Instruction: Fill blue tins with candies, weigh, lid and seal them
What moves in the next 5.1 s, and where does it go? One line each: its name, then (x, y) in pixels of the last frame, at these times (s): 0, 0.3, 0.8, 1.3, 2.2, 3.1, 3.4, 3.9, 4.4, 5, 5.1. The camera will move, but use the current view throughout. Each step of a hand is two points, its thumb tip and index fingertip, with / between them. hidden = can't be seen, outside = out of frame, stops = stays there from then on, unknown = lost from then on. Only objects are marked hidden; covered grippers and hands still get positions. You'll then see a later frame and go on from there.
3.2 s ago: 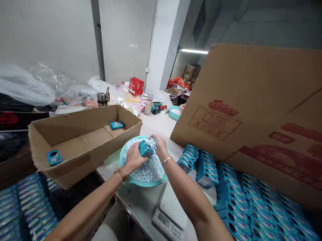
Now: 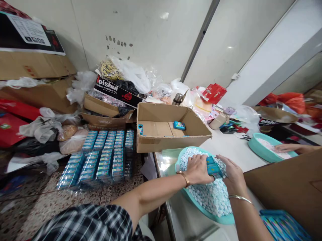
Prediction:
blue candy tin: (213, 163) (216, 159) (216, 158) (217, 158) (218, 161) (217, 156) (215, 156) (219, 155) (217, 154) (205, 149) (207, 153)
blue candy tin: (214, 171) (215, 166) (212, 162) (213, 161) (213, 164) (212, 159) (211, 161) (216, 163) (214, 161) (201, 156) (203, 159)
left hand: (217, 177)/(209, 159) (216, 176)/(210, 155) (217, 169)/(215, 153) (216, 168)/(217, 154) (214, 172)/(218, 153) (214, 168)/(215, 153) (212, 168)/(214, 151) (223, 173)/(218, 154) (219, 172)/(215, 155) (205, 165)/(203, 146) (206, 168)/(206, 150)
right hand: (222, 158)/(220, 156) (221, 154)/(220, 154) (229, 150)/(225, 152) (230, 152)/(225, 152) (238, 155)/(228, 153) (233, 153)/(225, 151) (236, 149)/(222, 148) (233, 148)/(221, 148) (230, 147)/(219, 146) (202, 175)/(204, 166) (209, 170)/(207, 165)

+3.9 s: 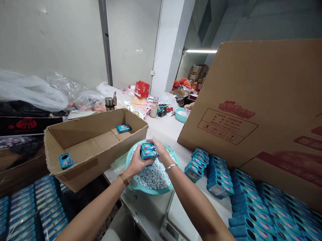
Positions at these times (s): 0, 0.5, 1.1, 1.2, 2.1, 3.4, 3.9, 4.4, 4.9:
blue candy tin: (148, 147) (148, 146) (136, 148) (139, 150) (148, 149) (150, 149) (150, 149) (180, 189) (194, 204)
blue candy tin: (148, 154) (148, 153) (134, 157) (138, 158) (148, 156) (149, 156) (150, 158) (177, 202) (186, 211)
left hand: (154, 159)/(148, 146) (153, 159)/(147, 147) (139, 163)/(134, 146) (142, 164)/(139, 147) (150, 162)/(146, 146) (156, 162)/(151, 149) (155, 165)/(149, 150) (181, 214)/(174, 181) (186, 224)/(186, 190)
right hand: (154, 136)/(149, 139) (152, 136)/(147, 138) (148, 169)/(148, 159) (152, 160)/(150, 156) (163, 142)/(163, 142) (160, 137)/(155, 138) (155, 143)/(151, 145) (204, 177)/(193, 175) (221, 203)/(215, 200)

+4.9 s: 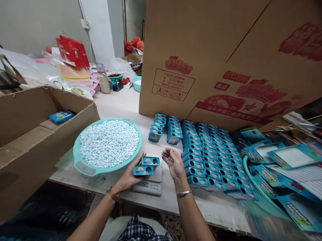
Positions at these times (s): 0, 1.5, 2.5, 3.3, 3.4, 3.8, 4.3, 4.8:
blue candy tin: (150, 161) (145, 165) (166, 157) (157, 161) (156, 161) stops
blue candy tin: (143, 171) hidden (118, 178) stops
left hand: (148, 178)/(145, 154) (131, 184)/(128, 168) (162, 160)/(171, 152) (155, 165)/(154, 157) (154, 166)/(153, 156) (139, 163)/(134, 148) (129, 167)/(126, 156) (139, 170)/(136, 158)
right hand: (171, 150)/(168, 150) (110, 131)/(111, 134) (168, 152)/(167, 152) (173, 157)/(174, 154) (173, 157)/(175, 154) (178, 160)/(178, 157) (181, 159)/(181, 157) (173, 156)/(171, 159)

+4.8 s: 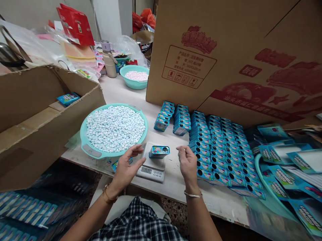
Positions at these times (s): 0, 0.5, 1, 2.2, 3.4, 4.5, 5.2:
blue candy tin: (159, 152) (159, 152) (162, 151) (159, 129) stops
left hand: (144, 158)/(141, 145) (141, 152)/(139, 140) (164, 157)/(166, 141) (120, 172)/(111, 161) (119, 167)/(113, 154) (144, 166)/(144, 153) (134, 167)/(132, 156)
right hand: (180, 147)/(177, 150) (194, 148)/(187, 146) (201, 155)/(192, 154) (172, 147)/(169, 146) (183, 153)/(185, 150) (164, 135)/(164, 133) (158, 132)/(154, 128)

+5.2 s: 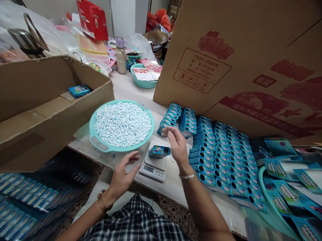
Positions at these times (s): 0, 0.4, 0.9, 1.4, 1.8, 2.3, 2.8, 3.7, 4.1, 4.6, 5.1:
blue candy tin: (164, 129) (164, 129) (164, 129) (164, 129) (164, 129) (164, 129) (164, 129) (164, 129) (168, 124) (166, 97) (160, 103)
blue candy tin: (159, 152) (159, 152) (159, 152) (159, 152) (159, 152) (159, 152) (164, 151) (166, 134) (166, 135) (164, 101) (158, 109)
left hand: (139, 164)/(138, 153) (117, 173)/(113, 161) (115, 175)/(112, 164) (126, 174)/(125, 164) (122, 175)/(121, 165) (132, 168)/(132, 155) (161, 155)/(166, 149) (166, 133)/(172, 130) (163, 137)/(170, 133) (161, 101)/(167, 95) (158, 101)/(161, 87)
right hand: (167, 132)/(163, 128) (128, 127)/(129, 125) (144, 116)/(145, 120) (168, 149)/(171, 154) (169, 148)/(171, 153) (184, 138)/(183, 143) (192, 154)/(190, 155) (190, 155)/(185, 158) (188, 155)/(184, 159) (179, 153)/(175, 158) unknown

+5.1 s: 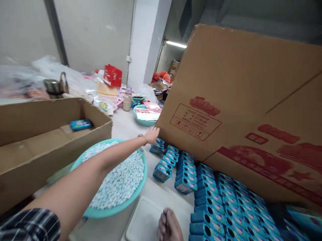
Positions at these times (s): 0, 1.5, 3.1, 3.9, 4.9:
blue candy tin: (81, 125) (83, 126) outside outside outside
blue candy tin: hidden (79, 140) hidden outside outside
left hand: (156, 143)/(160, 130) (85, 130)/(83, 124) outside/(56, 240) outside outside

